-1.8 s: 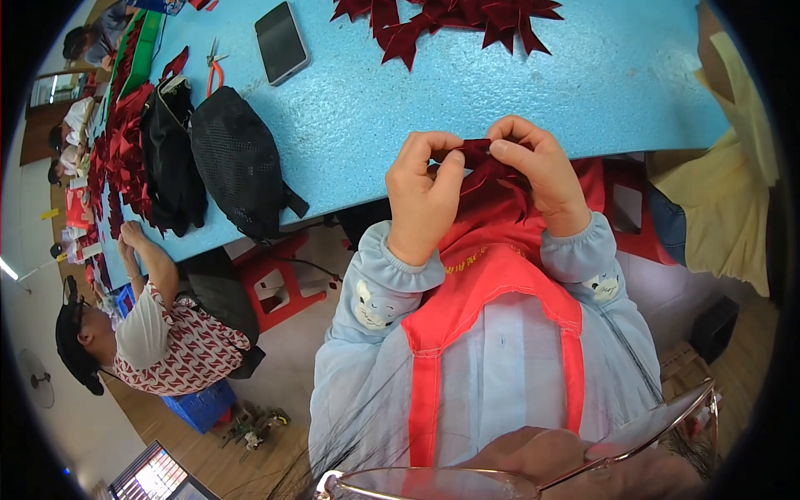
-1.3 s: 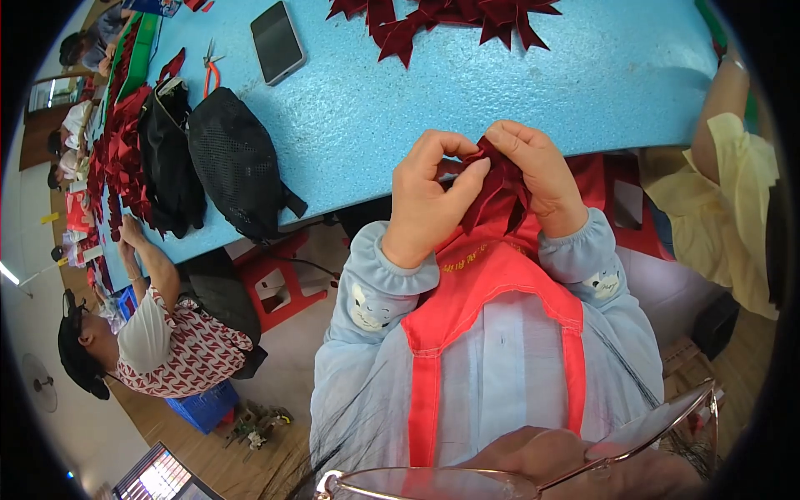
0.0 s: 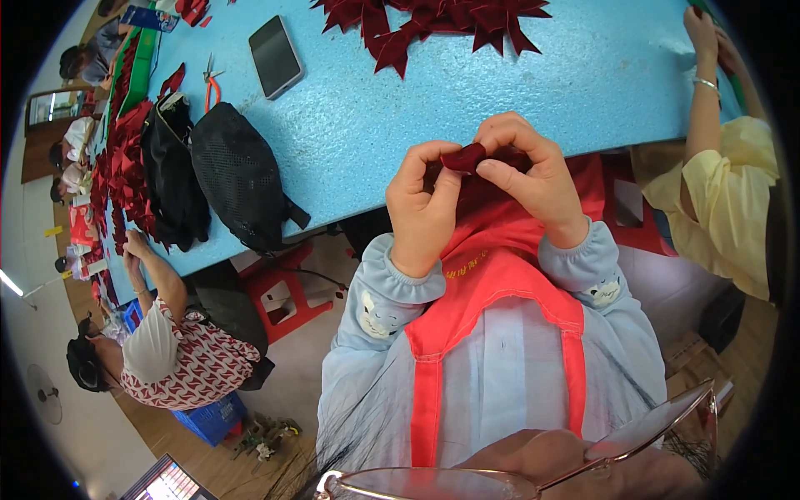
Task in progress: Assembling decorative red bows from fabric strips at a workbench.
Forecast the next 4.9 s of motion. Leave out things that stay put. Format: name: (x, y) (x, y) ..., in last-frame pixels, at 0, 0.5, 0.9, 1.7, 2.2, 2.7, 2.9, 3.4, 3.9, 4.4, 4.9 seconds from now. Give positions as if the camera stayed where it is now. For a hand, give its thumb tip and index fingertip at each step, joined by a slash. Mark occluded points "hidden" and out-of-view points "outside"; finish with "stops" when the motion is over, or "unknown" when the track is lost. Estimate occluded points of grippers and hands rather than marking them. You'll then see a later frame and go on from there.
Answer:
dark red velvet bow: (478, 161) (491, 149) (494, 143) (478, 159) (474, 161) (466, 164) (465, 166) (459, 164) (460, 152) (455, 153) (473, 169)
left hand: (460, 165)/(456, 149) (473, 167)/(473, 150) (460, 160)/(464, 145) (470, 178)/(475, 173) (462, 182)/(464, 178) (459, 187)/(453, 173) (453, 176)/(459, 177) (460, 178)/(470, 181) (444, 171)/(449, 162) (457, 171)/(448, 143) (472, 180)/(462, 155)
right hand: (492, 162)/(493, 152) (497, 135)/(495, 127) (503, 114)/(500, 109) (485, 140)/(482, 134) (485, 141)/(481, 134) (471, 139)/(472, 135) (468, 138)/(469, 137) (458, 139)/(454, 133) (494, 145)/(486, 128) (495, 155)/(482, 121) (495, 168)/(489, 151)

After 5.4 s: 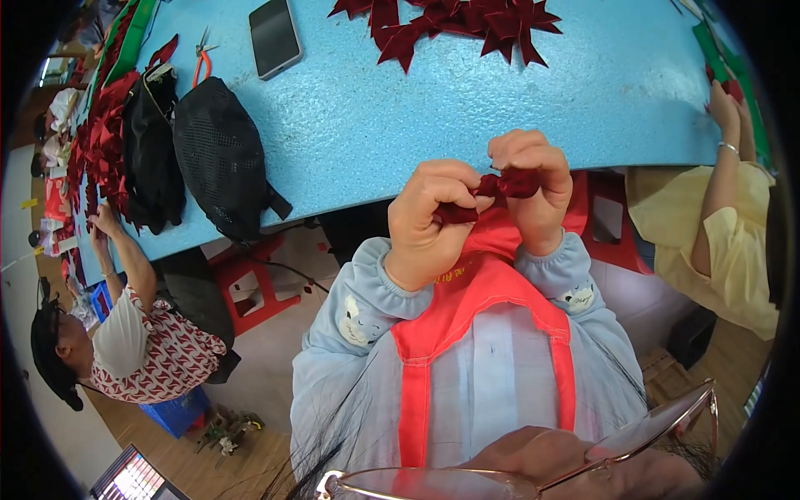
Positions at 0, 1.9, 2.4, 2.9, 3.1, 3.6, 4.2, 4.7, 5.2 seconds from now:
dark red velvet bow: (490, 187) (488, 195) (491, 210) (491, 216) (485, 204) (477, 116) (469, 79) (500, 189) (503, 210)
left hand: (482, 202)/(470, 202) (463, 193)/(464, 179) (457, 210)/(475, 186) (464, 216)/(474, 193) (468, 209)/(478, 190) (456, 121)/(468, 98) (451, 77)/(458, 64) (488, 167)/(490, 149) (497, 213)/(472, 186)
right hand: (513, 171)/(518, 169) (521, 191)/(531, 174) (506, 217)/(513, 205) (505, 219)/(514, 204) (501, 204)/(513, 191) (505, 107)/(496, 96) (491, 70)/(483, 69) (514, 188)/(520, 174) (514, 226)/(536, 199)

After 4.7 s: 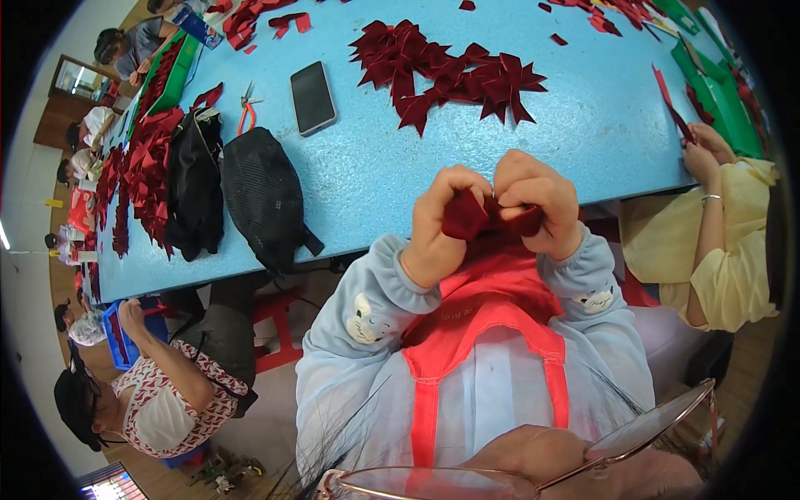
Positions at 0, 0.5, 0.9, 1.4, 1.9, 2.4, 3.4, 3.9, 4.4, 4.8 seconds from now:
dark red velvet bow: (491, 216) (494, 229) (493, 241) (495, 232) (485, 229) (454, 200) (502, 199) (500, 204) (505, 203) (507, 206)
left hand: (483, 201)/(484, 187) (491, 235)/(469, 212) (479, 243)/(465, 234) (468, 241)/(469, 220) (457, 238)/(458, 211) (442, 193)/(440, 180) (483, 195)/(479, 186) (482, 194)/(485, 184) (487, 198)/(488, 185) (491, 201)/(489, 187)
right hand: (500, 212)/(504, 201) (502, 240)/(517, 217) (506, 242)/(522, 240) (508, 235)/(520, 235) (496, 237)/(505, 238) (490, 201)/(479, 181) (498, 178)/(491, 174) (492, 176)/(489, 171) (499, 179)/(496, 187) (498, 181)/(500, 188)

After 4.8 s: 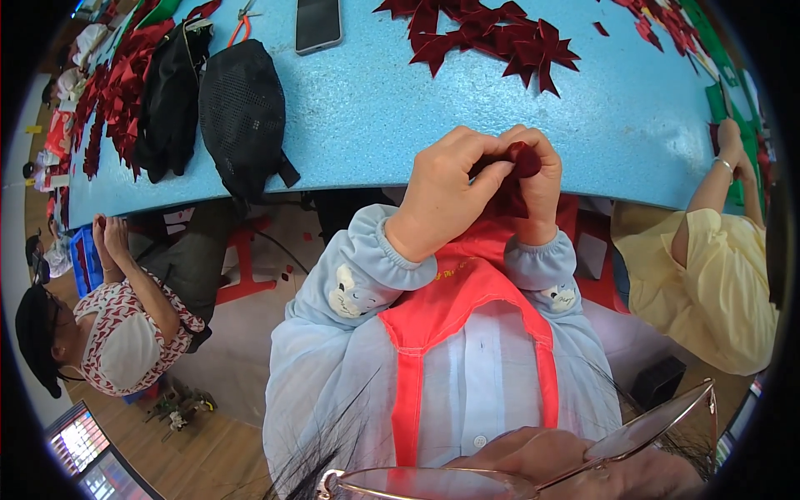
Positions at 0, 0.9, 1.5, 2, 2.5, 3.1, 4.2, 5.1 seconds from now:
dark red velvet bow: (518, 174) (505, 173) (482, 181) (483, 194) (464, 157) (478, 162) (487, 173) (484, 200)
left hand: (502, 164)/(504, 149) (490, 165)/(492, 155) (470, 170)/(479, 161) (475, 185)/(484, 179) (450, 155)/(465, 148) (464, 153)/(470, 142) (468, 169)/(471, 152) (458, 180)/(468, 167)
right hand: (512, 144)/(512, 152) (503, 155)/(499, 161) (482, 158)/(483, 159) (483, 176)/(482, 166) (541, 164)/(541, 130) (503, 173)/(506, 145) (507, 161)/(507, 157) (504, 186)/(506, 179)

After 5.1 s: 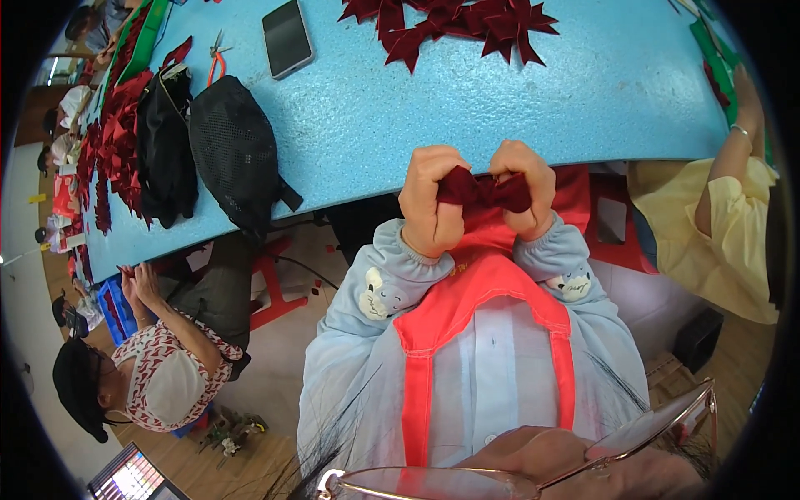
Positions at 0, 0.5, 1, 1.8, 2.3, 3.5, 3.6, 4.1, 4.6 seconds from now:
dark red velvet bow: (484, 191) (488, 170) (492, 181) (482, 171) (486, 177) (487, 150) (488, 153) (501, 184) (496, 184)
left hand: (453, 177)/(460, 162) (466, 165)/(473, 151) (472, 175)/(477, 150) (451, 155)/(461, 140) (461, 172)/(464, 150) (454, 148)/(473, 137) (456, 151)/(477, 140) (476, 183)/(485, 172) (477, 178)/(471, 164)
right hand: (502, 172)/(503, 165) (492, 172)/(501, 159) (505, 178)/(508, 163) (498, 163)/(504, 158) (506, 159)/(510, 159) (508, 133)/(502, 135) (507, 135)/(501, 136) (506, 163)/(509, 160) (501, 165)/(509, 160)

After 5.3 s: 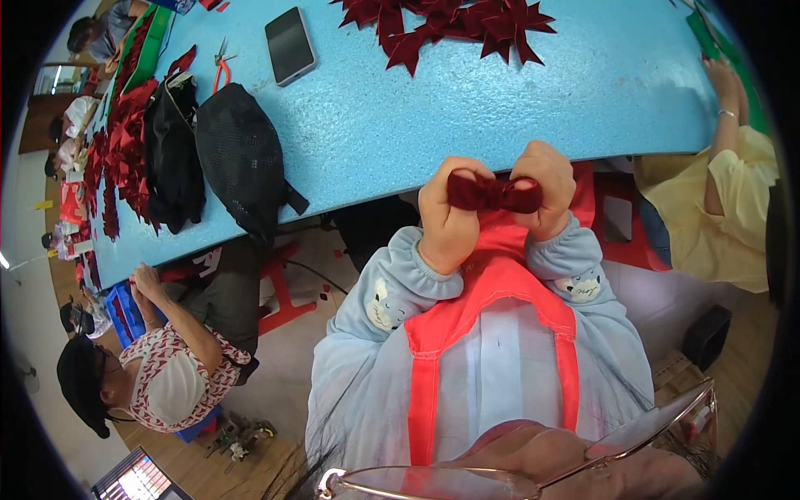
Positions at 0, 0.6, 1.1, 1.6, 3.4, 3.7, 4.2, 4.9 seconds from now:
dark red velvet bow: (494, 194) (493, 177) (491, 168) (498, 170) (523, 211) (521, 232) (511, 211) (493, 179)
left hand: (476, 170)/(492, 177) (468, 149)/(502, 165) (463, 140)/(497, 157) (467, 138)/(496, 156) (511, 204)/(525, 192) (500, 202)/(519, 210) (490, 183)/(509, 199) (462, 142)/(484, 164)
right hand: (503, 188)/(514, 174) (512, 155)/(515, 153) (517, 144)/(519, 143) (522, 142)/(517, 149) (523, 208)/(538, 192) (532, 211)/(536, 208) (533, 201)/(526, 199) (514, 168)/(508, 169)

